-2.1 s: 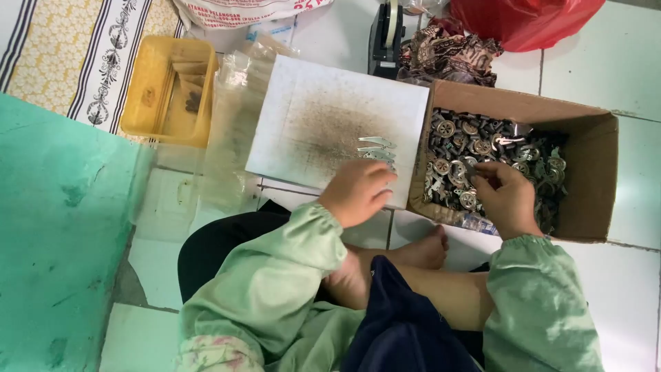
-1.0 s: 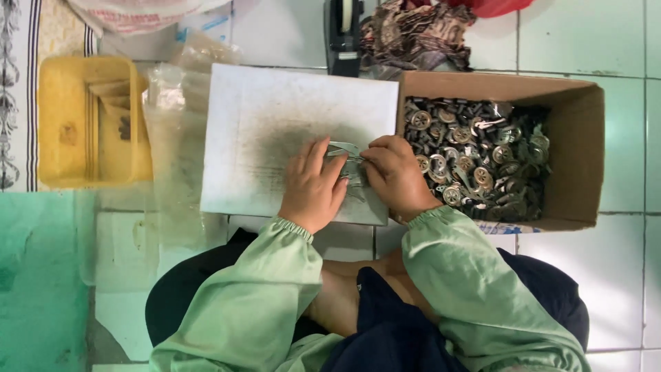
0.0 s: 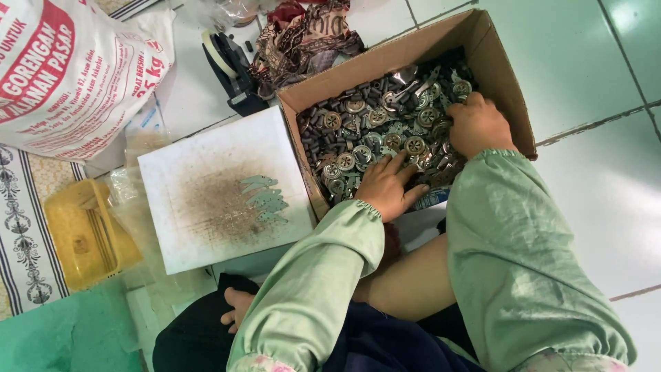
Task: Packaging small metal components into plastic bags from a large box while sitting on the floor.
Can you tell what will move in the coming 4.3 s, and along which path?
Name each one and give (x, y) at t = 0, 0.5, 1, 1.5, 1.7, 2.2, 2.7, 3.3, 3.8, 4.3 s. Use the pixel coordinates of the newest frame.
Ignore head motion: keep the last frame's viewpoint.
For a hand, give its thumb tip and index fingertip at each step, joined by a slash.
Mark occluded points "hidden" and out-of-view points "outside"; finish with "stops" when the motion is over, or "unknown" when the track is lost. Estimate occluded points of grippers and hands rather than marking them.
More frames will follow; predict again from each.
flat tapered metal piece: hidden hidden (336, 162) (257, 177) (256, 178) (258, 180) (263, 178) stops
left hand: (425, 186)/(415, 168) (413, 210)/(407, 192) (238, 228)/(233, 211) (247, 204)/(240, 187) (249, 203)/(243, 185) (243, 203)/(241, 186) (246, 212)/(250, 209) (246, 213)/(253, 210) (248, 214)/(255, 207) (248, 216)/(257, 206)
right hand: (458, 126)/(450, 113) (464, 138)/(466, 131) (340, 169)/(342, 159) (271, 174)/(273, 171) (272, 172)/(273, 165) (273, 169)/(271, 163) (282, 178)/(275, 164) (278, 191)/(273, 168) (279, 192)/(276, 168) (281, 184)/(279, 170)

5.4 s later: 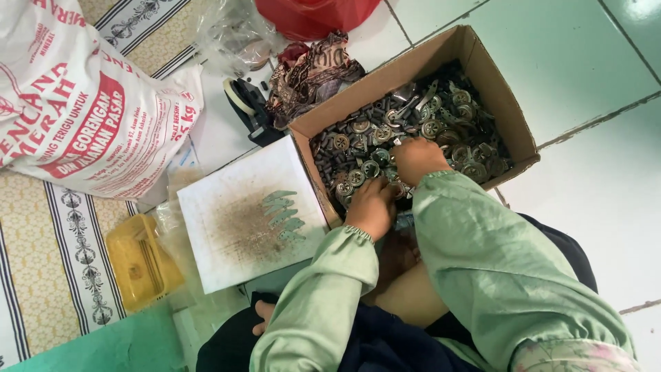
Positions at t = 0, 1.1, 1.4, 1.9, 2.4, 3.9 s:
left hand: (391, 202)/(396, 189) (267, 232)/(267, 221) (278, 237)/(280, 218) (268, 240)/(271, 228) (391, 236)/(387, 221) (305, 262)/(303, 247)
right hand: (404, 164)/(406, 161) (302, 210)/(291, 213) (298, 212)/(289, 211) (344, 207)/(336, 195) (438, 168)/(434, 157) (345, 206)/(340, 197)

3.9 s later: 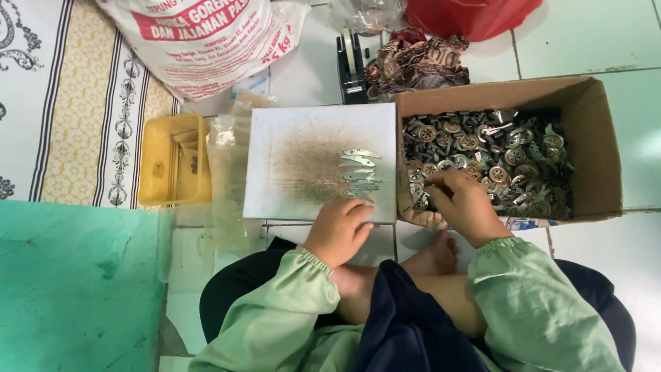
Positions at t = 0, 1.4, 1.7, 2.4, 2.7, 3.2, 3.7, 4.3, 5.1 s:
flat tapered metal piece: (427, 186) (361, 193) stops
left hand: (371, 224)/(374, 209) (348, 207)/(352, 202) (349, 207)/(353, 202) (348, 204)/(349, 195) (347, 201)/(347, 184) (351, 204)/(349, 185) (352, 205)/(349, 186) (352, 206)/(350, 187) (321, 278)/(312, 276)
right hand: (433, 187)/(430, 178) (371, 198)/(368, 194) (373, 200)/(368, 197) (388, 186)/(382, 180) (382, 189)/(378, 181) (379, 192)/(375, 185) (378, 192)/(375, 186) (382, 194)/(376, 173) (338, 272)/(329, 257)

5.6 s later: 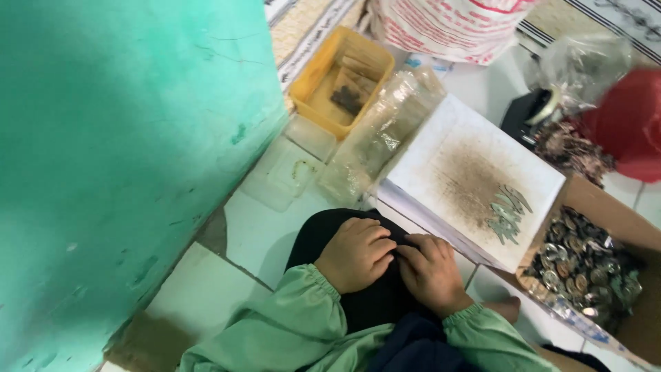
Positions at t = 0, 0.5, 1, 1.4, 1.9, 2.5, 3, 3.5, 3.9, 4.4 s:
clear plastic bag: hidden hidden hidden (384, 162) (388, 157) (385, 205) (525, 327) (529, 312) (534, 322) (563, 350)
left hand: (392, 253)/(393, 247) (395, 245)/(392, 237) (337, 181)/(346, 184) (349, 176)/(355, 179) (373, 174)/(364, 168) (349, 186)/(359, 179) (443, 265)/(451, 266) (507, 285)/(506, 283) (522, 328)/(509, 322) outside/(544, 365)
right hand: (400, 259)/(399, 248) (395, 241)/(393, 235) (373, 195)/(372, 188) (391, 124)/(400, 111) (391, 127)/(401, 127) (427, 266)/(428, 266) outside (566, 331)/(575, 317) (505, 344)/(519, 327) outside

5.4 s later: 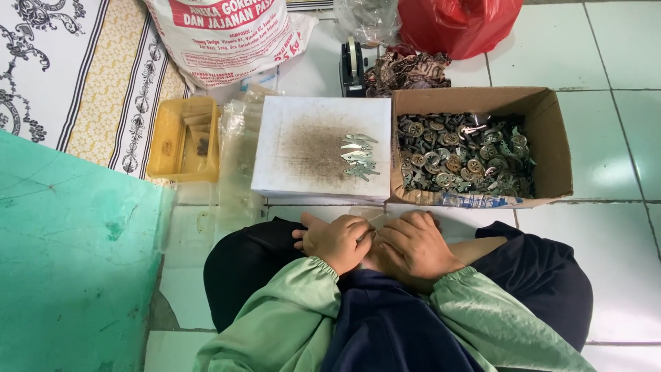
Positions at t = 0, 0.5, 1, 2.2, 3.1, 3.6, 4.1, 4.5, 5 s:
flat tapered metal piece: (359, 169) (359, 169) (359, 169) (359, 169) (359, 169) (359, 169) (357, 175) (392, 196) hidden
left hand: (373, 229)/(369, 230) (374, 226)/(369, 224) (362, 220)/(369, 214) (362, 222)/(372, 210) (362, 227)/(369, 210) (361, 226)/(368, 217) (362, 229)/(367, 220) (360, 231)/(368, 219) (356, 228)/(365, 215)
right hand: (379, 244)/(380, 233) (375, 244)/(382, 239) (386, 197)/(384, 193) (397, 228)/(390, 223) (373, 231)/(371, 224) (377, 221)/(374, 216) (358, 196)/(360, 187) (405, 200)/(398, 195) (380, 230)/(376, 232)

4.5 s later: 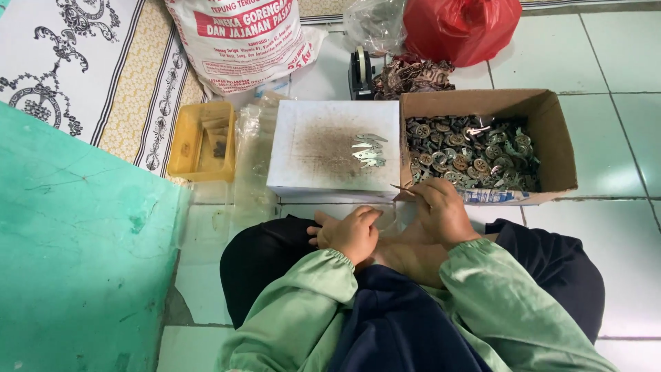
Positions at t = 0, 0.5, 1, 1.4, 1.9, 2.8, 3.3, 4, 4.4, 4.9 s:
clear plastic bag: (386, 220) (383, 223) (389, 203) (388, 205) (385, 212) (386, 211) (385, 213) (384, 207) (385, 214) (382, 217)
flat tapered metal piece: hidden hidden (373, 163) (372, 174) (396, 180) hidden hidden hidden hidden hidden
flat tapered metal piece: hidden hidden (374, 161) (374, 161) (374, 161) (374, 166) (398, 192) hidden hidden hidden
flat tapered metal piece: hidden hidden hidden hidden hidden hidden (372, 157) (370, 161) (371, 185) (393, 197)
left hand: (373, 223)/(380, 212) (370, 219)/(378, 207) (375, 204)/(383, 194) (375, 206)/(384, 195) (371, 208)/(378, 200) stops
right hand: (417, 192)/(410, 187) (394, 219)/(390, 221) (397, 175)/(392, 169) (379, 191)/(383, 173) (408, 187)/(404, 182) (381, 196)/(384, 172) (405, 192)/(404, 189) (378, 183)/(383, 163) (387, 198)/(388, 192) (402, 218)/(406, 220)

